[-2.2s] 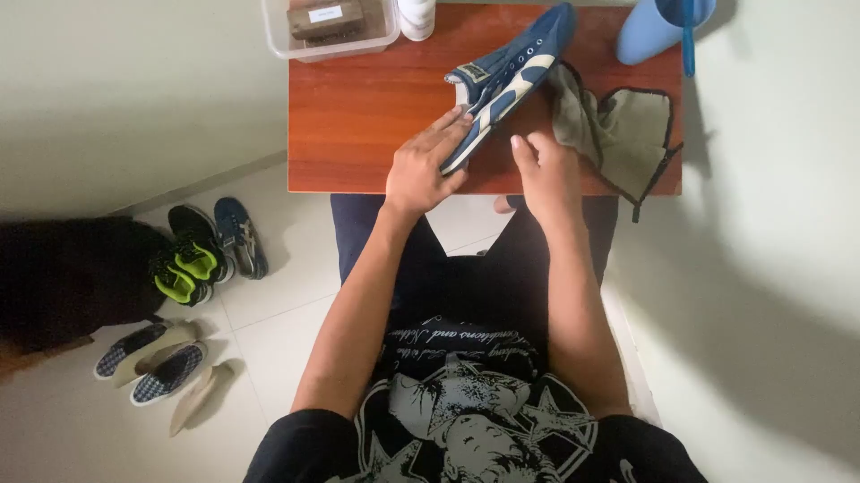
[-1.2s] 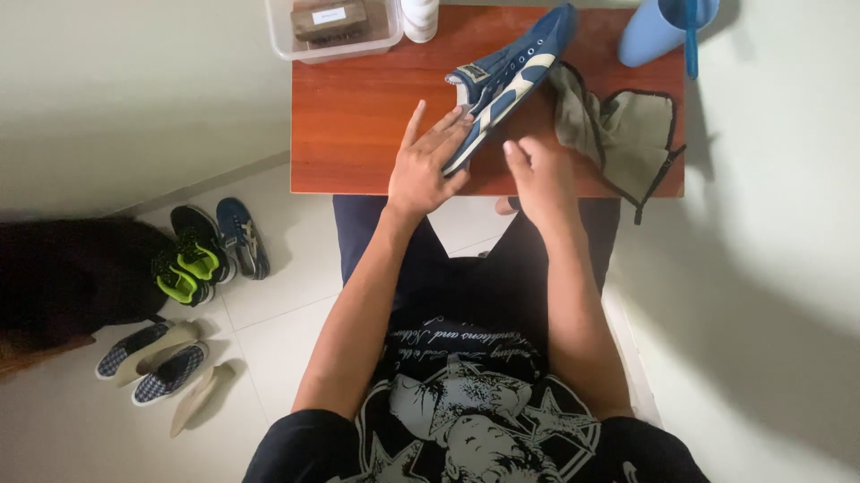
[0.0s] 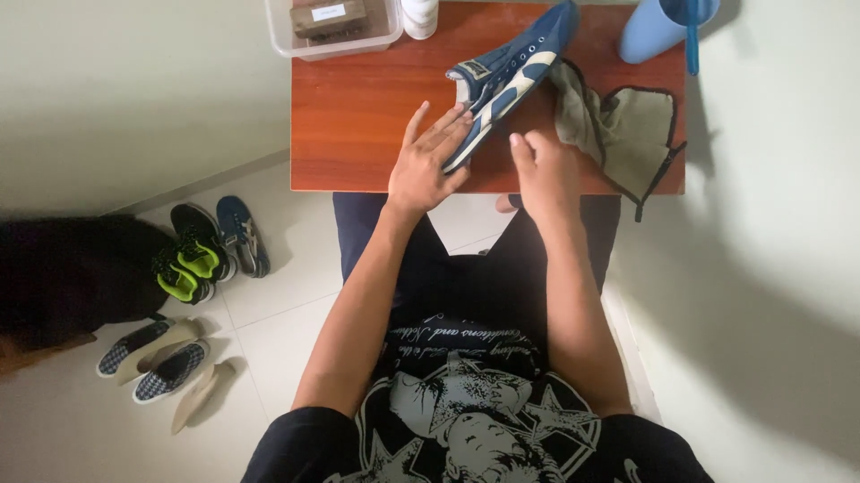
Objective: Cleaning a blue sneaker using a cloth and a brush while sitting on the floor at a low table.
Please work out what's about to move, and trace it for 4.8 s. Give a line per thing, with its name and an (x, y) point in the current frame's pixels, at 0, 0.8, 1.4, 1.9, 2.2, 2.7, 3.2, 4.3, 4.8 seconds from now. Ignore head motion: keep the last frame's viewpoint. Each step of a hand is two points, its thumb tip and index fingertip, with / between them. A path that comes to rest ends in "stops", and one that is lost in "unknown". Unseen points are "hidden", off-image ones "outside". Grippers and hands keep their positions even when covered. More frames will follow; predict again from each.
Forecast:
right hand: (510, 140)/(516, 156) (511, 138)/(519, 149) (503, 142)/(511, 154) (495, 152)/(506, 168) (521, 133)/(529, 146) (504, 144)/(515, 153) (496, 150)/(504, 166) (506, 144)/(517, 151) (490, 156)/(499, 162)

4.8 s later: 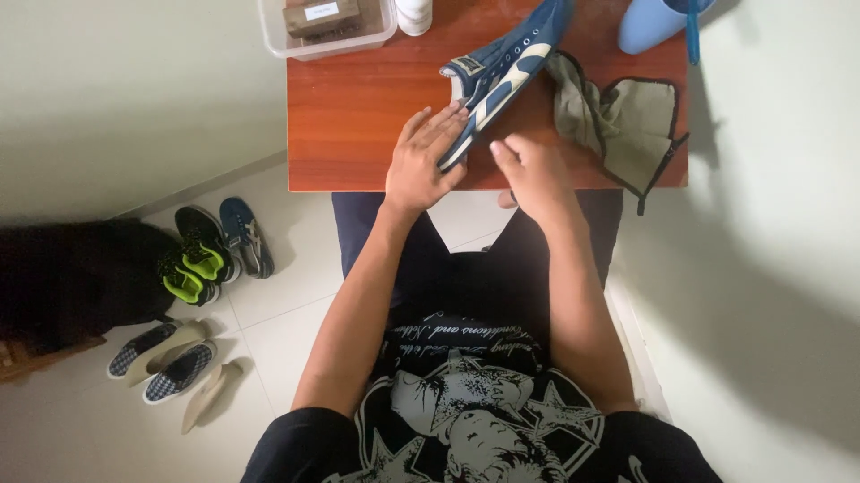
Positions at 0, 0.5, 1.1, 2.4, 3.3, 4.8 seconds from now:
right hand: (485, 151)/(495, 156) (478, 159)/(486, 170) (478, 150)/(490, 163) (479, 152)/(496, 181) (490, 146)/(499, 156) (511, 129)/(520, 137)

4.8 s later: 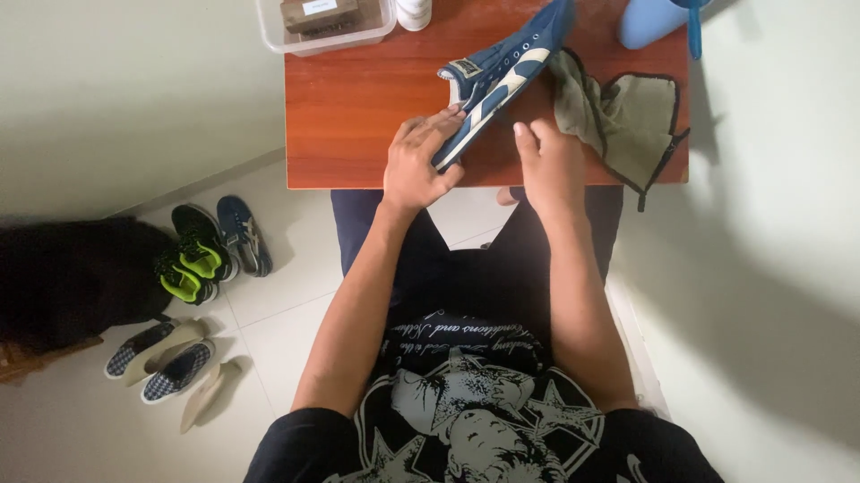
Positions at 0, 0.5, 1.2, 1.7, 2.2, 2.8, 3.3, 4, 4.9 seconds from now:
right hand: (513, 127)/(522, 135) (491, 138)/(503, 161) (500, 139)/(510, 149) (500, 141)/(509, 153) (487, 156)/(495, 164) (485, 156)/(499, 164) (491, 150)/(500, 164) (499, 146)/(511, 153) (484, 159)/(496, 171)

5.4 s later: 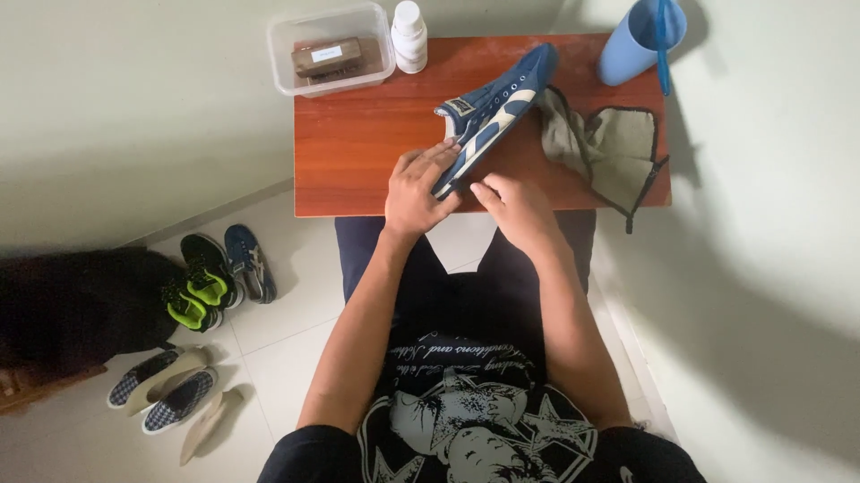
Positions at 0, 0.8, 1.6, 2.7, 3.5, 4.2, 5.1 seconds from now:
right hand: (473, 185)/(481, 193) (472, 184)/(483, 192) (472, 181)/(485, 186) (497, 160)/(510, 166) (506, 155)/(516, 166) (497, 164)/(504, 182) (506, 172)/(512, 175)

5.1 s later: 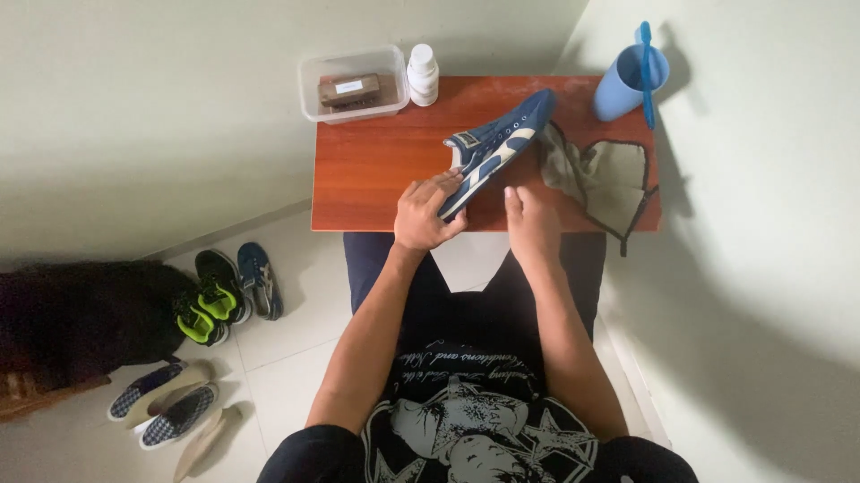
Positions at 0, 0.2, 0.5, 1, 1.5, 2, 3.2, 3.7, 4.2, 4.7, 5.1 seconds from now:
right hand: (507, 190)/(513, 196) (491, 200)/(500, 206) (485, 202)/(496, 215) (503, 185)/(509, 199) (505, 182)/(514, 192) (495, 189)/(505, 197) (498, 184)/(509, 195) (486, 195)/(500, 215) (501, 187)/(514, 210) stops

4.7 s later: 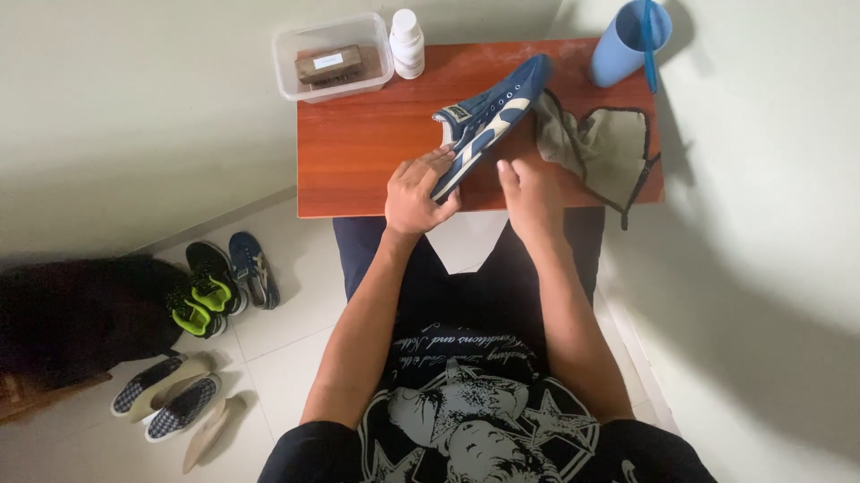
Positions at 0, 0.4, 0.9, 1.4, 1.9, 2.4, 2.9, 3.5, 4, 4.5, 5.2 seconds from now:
right hand: (501, 163)/(512, 190) (498, 164)/(512, 188) (479, 182)/(493, 205) (495, 168)/(507, 192) (498, 164)/(506, 185) (483, 177)/(495, 198) (492, 169)/(504, 192) (479, 177)/(494, 198) (472, 186)/(484, 205) (473, 182)/(489, 203) (474, 183)/(484, 198)

